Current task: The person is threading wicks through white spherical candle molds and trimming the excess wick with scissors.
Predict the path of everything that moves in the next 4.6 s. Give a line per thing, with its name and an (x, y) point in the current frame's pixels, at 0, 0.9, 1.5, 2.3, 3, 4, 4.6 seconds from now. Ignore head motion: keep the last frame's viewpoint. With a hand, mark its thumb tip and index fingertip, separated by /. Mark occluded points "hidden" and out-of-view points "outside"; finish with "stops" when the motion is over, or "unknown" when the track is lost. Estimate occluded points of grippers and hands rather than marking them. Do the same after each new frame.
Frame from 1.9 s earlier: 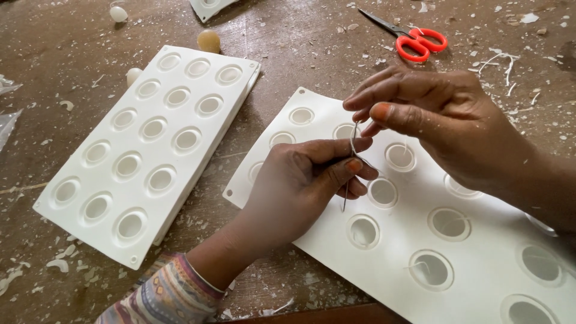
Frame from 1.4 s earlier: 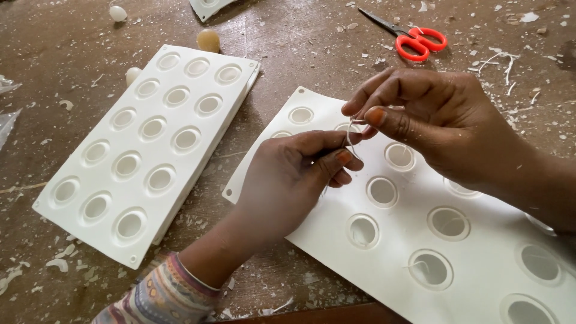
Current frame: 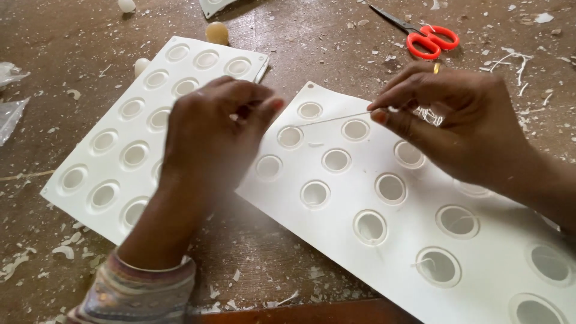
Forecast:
white silicone sphere mold: (423, 203) (433, 202) (450, 195) (449, 195) (450, 197) (453, 195) (449, 199)
long metal needle: (337, 118) (380, 94) (362, 86) (352, 106) (352, 98) (338, 138) (327, 121)
white wick string: (396, 110) (462, 25) (378, 5) (348, 58) (356, 60) (318, 95) (318, 95)
left hand: (276, 101)/(268, 103) (296, 171)/(309, 134) (345, 179)/(354, 178) (340, 178)/(353, 178) (334, 162)/(344, 155) (327, 128)/(313, 112) (318, 127)/(329, 122)
right hand: (380, 124)/(375, 115) (439, 55)/(439, 62) (376, 34)/(374, 37) (350, 77)/(360, 81) (356, 63)/(348, 82) (346, 93)/(350, 86) (338, 144)/(326, 128)

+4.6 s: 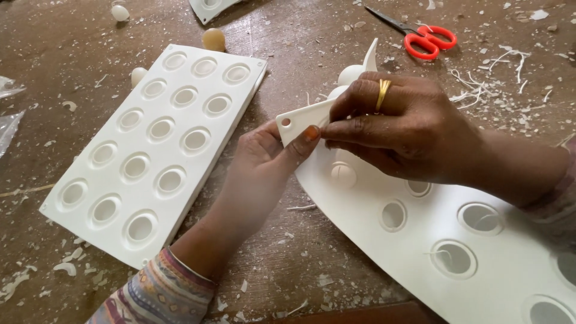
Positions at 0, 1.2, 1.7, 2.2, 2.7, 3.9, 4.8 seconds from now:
white silicone sphere mold: (445, 200) (445, 198) (446, 198) (445, 193) (444, 195) (424, 191) (430, 188)
long metal needle: (322, 127) (351, 106) (361, 92) (390, 78) (351, 78) hidden (514, 124)
white wick string: (309, 99) hidden (321, 122) (326, 127) (326, 127) hidden hidden
left hand: (314, 133)/(325, 127) (306, 125)/(316, 127) (307, 126)/(319, 128) (301, 122)/(308, 124) (288, 113)/(304, 120) (302, 142)/(299, 141) (296, 127)/(297, 125)
right hand: (334, 149)/(321, 135) (367, 110)/(372, 90) (377, 90)/(380, 70) (404, 48)/(401, 30) (358, 91)/(350, 87) (453, 81)/(454, 71) (438, 45)/(441, 30)

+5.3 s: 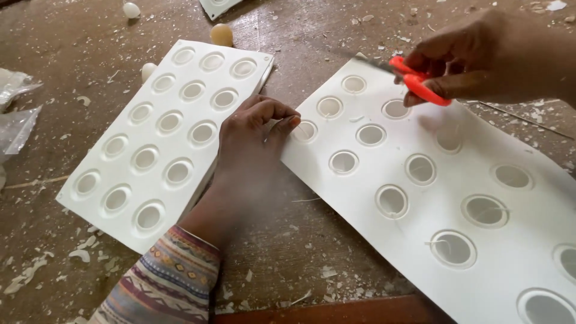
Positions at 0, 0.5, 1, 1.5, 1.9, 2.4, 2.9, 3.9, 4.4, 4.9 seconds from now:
white silicone sphere mold: (450, 189) (455, 191) (457, 192) (460, 194) (454, 195) (456, 194) (451, 192) (424, 156) (431, 151) (432, 161)
red-handled scissors: (403, 74) (401, 90) (370, 113) (356, 120) (352, 123) (376, 100) (420, 60) (468, 41) (396, 88) (391, 100)
left hand: (296, 122)/(294, 119) (302, 117)/(296, 120) (308, 116)/(295, 121) (309, 118)/(294, 124) (305, 121)/(292, 127) (289, 96)/(276, 101) (294, 130)/(286, 101) (315, 147)/(316, 124) (311, 142)/(303, 133) (304, 138)/(303, 136)
right hand: (424, 85)/(405, 68) (426, 117)/(418, 66) (399, 130)/(395, 94) (383, 134)/(376, 108) (377, 135)/(372, 108) (396, 119)/(400, 92) (417, 97)/(432, 75) (517, 104)/(440, 96) (420, 100)/(413, 64) (420, 116)/(412, 80)

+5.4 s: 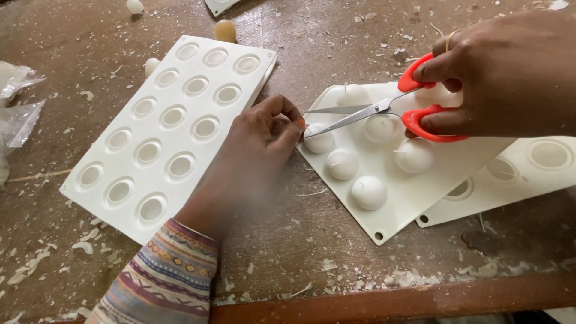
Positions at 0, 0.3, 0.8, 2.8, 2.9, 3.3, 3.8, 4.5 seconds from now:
white silicone sphere mold: (430, 160) (429, 161) (427, 161) (430, 108) (397, 100) (428, 122) (415, 131) outside
red-handled scissors: (387, 104) (379, 112) (373, 116) outside stops
left hand: (300, 124)/(299, 130) (303, 124)/(304, 132) (303, 124)/(302, 132) (302, 119)/(308, 120) (252, 89)/(287, 92) (185, 76)/(242, 80) (309, 146)/(289, 85) (253, 81)/(272, 87)
right hand: (423, 124)/(417, 88) (408, 134)/(409, 99) (407, 136)/(405, 108) (543, 46)/(536, 46) unknown

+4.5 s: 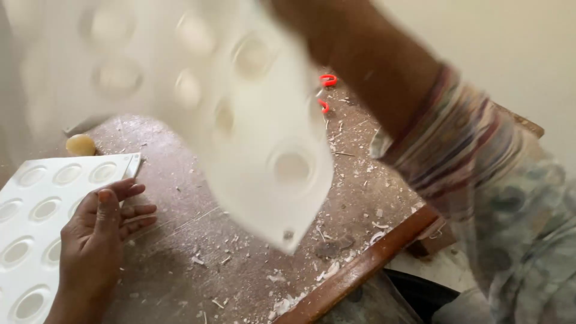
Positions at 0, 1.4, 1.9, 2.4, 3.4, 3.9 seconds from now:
white silicone sphere mold: (198, 86) (363, 86) stops
white silicone egg mold: (40, 221) (40, 221) (41, 237) (63, 221) (158, 228) (134, 219)
long metal needle: (343, 154) (343, 154) hidden hidden (327, 155) (261, 137)
left hand: (106, 190)/(134, 185) (117, 221)/(117, 211) outside/(30, 294) (9, 267)/(17, 270) (229, 244)/(213, 208) (226, 214)/(212, 172)
right hand: (245, 47)/(234, 31) (323, 139)/(316, 126) (345, 135)/(347, 139) unknown

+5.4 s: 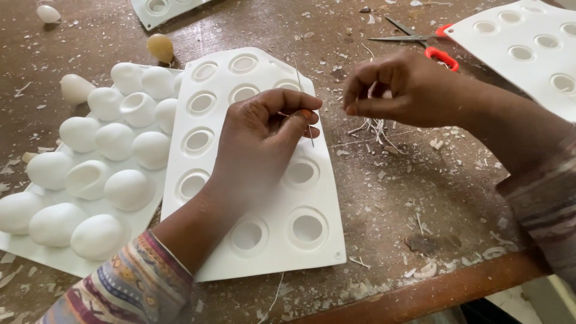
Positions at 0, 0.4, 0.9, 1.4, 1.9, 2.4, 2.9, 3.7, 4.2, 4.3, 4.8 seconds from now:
long metal needle: (306, 110) (305, 108) (328, 138) (317, 132) (309, 118) (313, 127) (321, 136) (307, 131) stops
white wick string: (284, 114) (302, 112) (326, 110) (330, 135) (336, 102) (336, 95) (367, 45) hidden hidden hidden hidden
left hand: (308, 114)/(319, 108) (310, 119)/(320, 111) (335, 141)/(329, 138) (330, 138)/(325, 136) (320, 130)/(321, 125) (313, 139)/(305, 78) (312, 122)/(314, 109) (303, 124)/(312, 117) stops
right hand: (352, 117)/(351, 114) (347, 124)/(351, 120) (340, 114)/(329, 117) (343, 130)/(332, 111) (351, 109)/(351, 104) (350, 107)/(348, 103) (384, 54)/(381, 53) (386, 117)/(367, 120) (417, 89)/(400, 84) (399, 95)/(381, 88) (349, 100)/(353, 89)

